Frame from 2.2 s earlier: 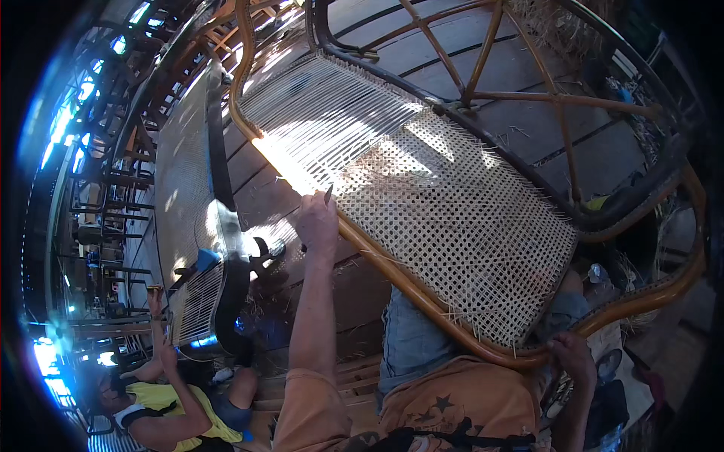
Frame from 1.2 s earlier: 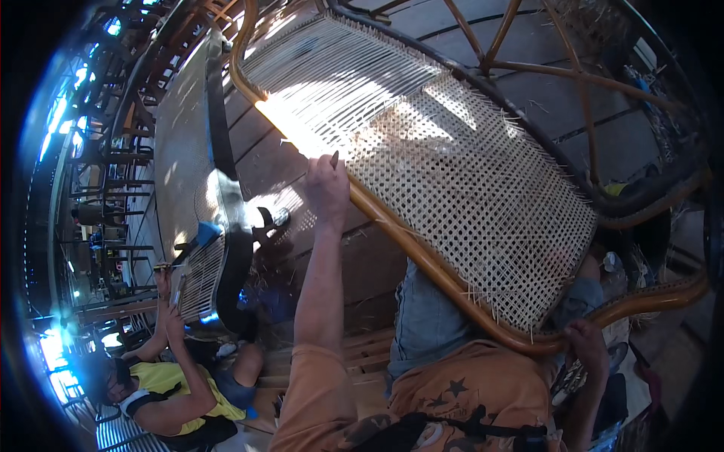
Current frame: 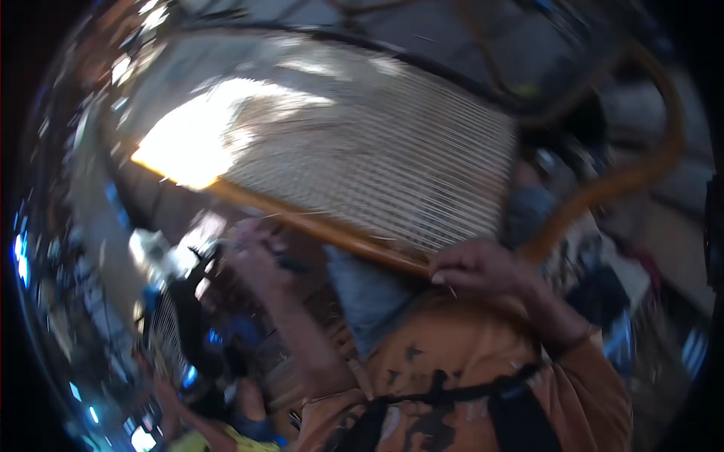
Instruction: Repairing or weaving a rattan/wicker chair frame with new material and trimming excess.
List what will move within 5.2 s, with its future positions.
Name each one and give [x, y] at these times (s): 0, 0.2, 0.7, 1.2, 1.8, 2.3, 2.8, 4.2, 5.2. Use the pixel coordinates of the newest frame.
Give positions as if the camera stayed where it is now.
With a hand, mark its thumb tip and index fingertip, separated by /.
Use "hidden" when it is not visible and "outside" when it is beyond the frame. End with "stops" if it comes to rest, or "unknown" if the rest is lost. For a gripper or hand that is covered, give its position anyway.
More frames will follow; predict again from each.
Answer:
small knife with dark wrapped handle: [258, 253] [280, 248] [274, 252] [205, 210] [219, 171] [215, 171] [209, 161] [556, 303] [390, 255]
metal pliers: hidden [567, 290] hidden hidden [388, 241] [254, 148] [239, 148] [554, 291] hidden
left hand: [242, 224]/[258, 226] [258, 210]/[266, 218] [261, 216]/[268, 215] [208, 196]/[212, 201] [219, 175]/[219, 175] [216, 173]/[220, 171] [214, 167]/[218, 178] [545, 309]/[545, 301] [389, 260]/[374, 259]
right hand: [438, 277]/[439, 277] [571, 263]/[563, 269] [551, 266]/[559, 260] [595, 268]/[593, 267] [400, 261]/[406, 262] [267, 146]/[269, 137] [244, 132]/[261, 134] [548, 308]/[555, 302] [446, 216]/[444, 209]

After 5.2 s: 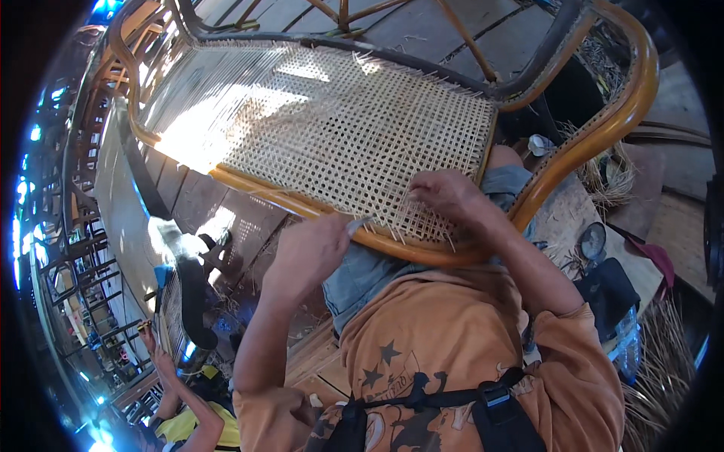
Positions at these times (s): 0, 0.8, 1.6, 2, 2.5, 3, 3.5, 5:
small knife with dark wrapped handle: [352, 227] [346, 199] [330, 203] [346, 223] [325, 204] [344, 206] [341, 204] [344, 185]
left hand: [348, 231]/[338, 231] [399, 203]/[391, 206] [394, 203]/[379, 205] [343, 227]/[327, 230] [380, 209]/[374, 213] [392, 218]/[387, 220] [401, 216]/[389, 214] [385, 210]/[380, 211]
right hand: [413, 195]/[414, 190] [434, 200]/[438, 203] [434, 202]/[432, 196] [422, 201]/[425, 197] [422, 207]/[425, 207] [432, 211]/[437, 211] [427, 212]/[431, 214] [418, 216]/[423, 207]

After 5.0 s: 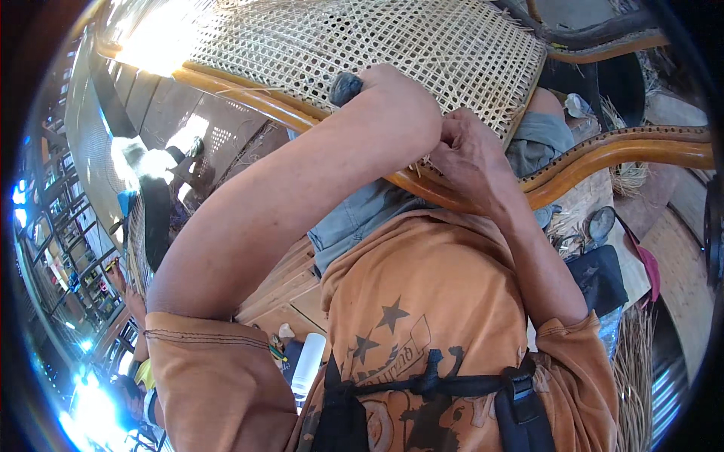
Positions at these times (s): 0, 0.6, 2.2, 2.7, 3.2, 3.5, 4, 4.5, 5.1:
small knife with dark wrapped handle: [350, 88] [285, 125] [301, 118] [363, 144] [371, 145] [362, 146] [361, 169] [369, 199] [489, 133]
left hand: [401, 127]/[392, 127] [383, 129]/[355, 128] [373, 135]/[368, 135] [355, 145]/[323, 146] [380, 157]/[349, 149] [377, 154]/[346, 161] [368, 166]/[347, 168] [441, 194]/[421, 174] [378, 155]/[359, 160]
right hand: [437, 143]/[444, 133] [436, 140]/[430, 133] [416, 143]/[427, 149] [414, 143]/[418, 139] [508, 163]/[512, 158] [498, 171]/[504, 162] [503, 175]/[510, 166] [410, 243]/[395, 218] [498, 140]/[510, 139]

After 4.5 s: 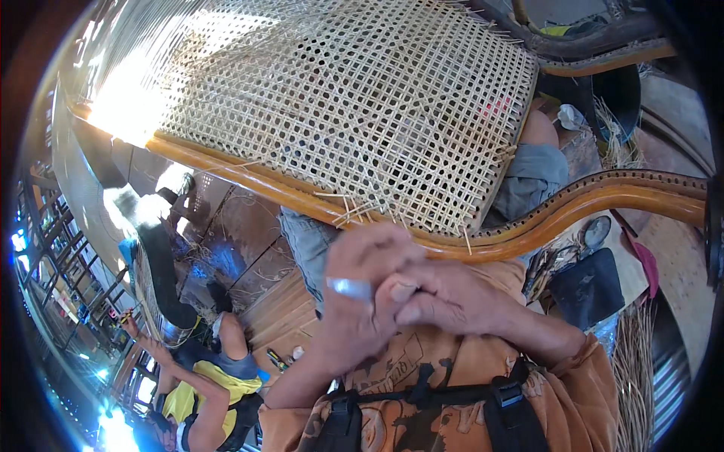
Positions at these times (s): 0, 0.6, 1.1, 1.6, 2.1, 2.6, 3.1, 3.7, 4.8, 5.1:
small knife with dark wrapped handle: [360, 290] [475, 183] [469, 186] [456, 194] [443, 223] [430, 222] [434, 202] [425, 194] [486, 184] [485, 173]
left hand: [422, 292]/[406, 256] [367, 217]/[348, 225] [361, 222]/[349, 228] [356, 224]/[345, 231] [390, 226]/[389, 199] [392, 213]/[403, 189] [396, 201]/[411, 174] [382, 184]/[392, 158] [448, 162]/[450, 140] [457, 155]/[460, 131]
right hand: [398, 328]/[385, 296] [484, 192]/[497, 186] [485, 196]/[493, 193] [475, 210]/[485, 200] [445, 241]/[456, 232] [429, 239]/[439, 239] [430, 215]/[440, 220] [422, 205]/[430, 213] [478, 191]/[474, 200] [477, 175]/[474, 184]

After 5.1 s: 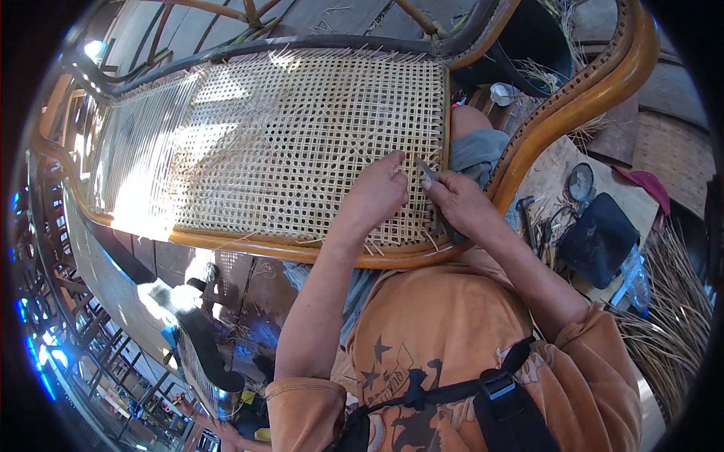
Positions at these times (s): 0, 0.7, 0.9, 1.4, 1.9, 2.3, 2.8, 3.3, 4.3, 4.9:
small knife with dark wrapped handle: [433, 179] [428, 241] [430, 234] [346, 259] [264, 282] [307, 258] [314, 255] [236, 239] [326, 256] [302, 264]
left hand: [400, 174]/[400, 153] [375, 238]/[377, 220] [381, 240]/[383, 224] [309, 241]/[342, 233] [280, 266]/[287, 265] [325, 251]/[320, 259] [328, 251]/[324, 255] [248, 229]/[255, 237] [322, 248]/[311, 234] [319, 277]/[310, 272]
right hand: [424, 183]/[431, 192] [426, 251]/[440, 253] [425, 247]/[437, 245] [424, 268]/[426, 246] [520, 233]/[521, 230] [466, 228]/[470, 225] [472, 217]/[472, 224] [411, 206]/[415, 204] [351, 222]/[337, 218] [443, 213]/[442, 206]

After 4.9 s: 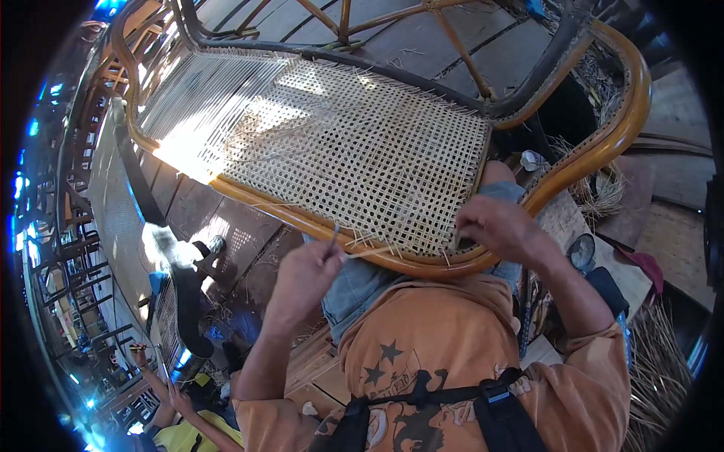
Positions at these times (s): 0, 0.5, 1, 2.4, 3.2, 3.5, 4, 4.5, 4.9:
small knife with dark wrapped handle: [331, 244] [307, 207] [312, 213] [309, 218] [311, 219] [311, 216] [318, 217] [310, 217] [396, 186]
thin rattan strand: [364, 253] hidden hidden hidden hidden hidden [404, 209] [479, 139] [508, 78]
left hand: [344, 259]/[335, 255] [321, 215]/[314, 219] [323, 222]/[318, 227] [319, 231]/[308, 241] [324, 229]/[312, 238] [321, 229]/[311, 236] [325, 235]/[316, 243] [327, 228]/[321, 239] [404, 201]/[393, 211]
right hand: [465, 233]/[465, 228] [468, 157]/[469, 152] [483, 178]/[485, 175] [479, 169]/[478, 164] [484, 171]/[482, 167] [485, 172]/[482, 168] [487, 169]/[485, 165] [475, 113]/[470, 121] [541, 29]/[525, 30]

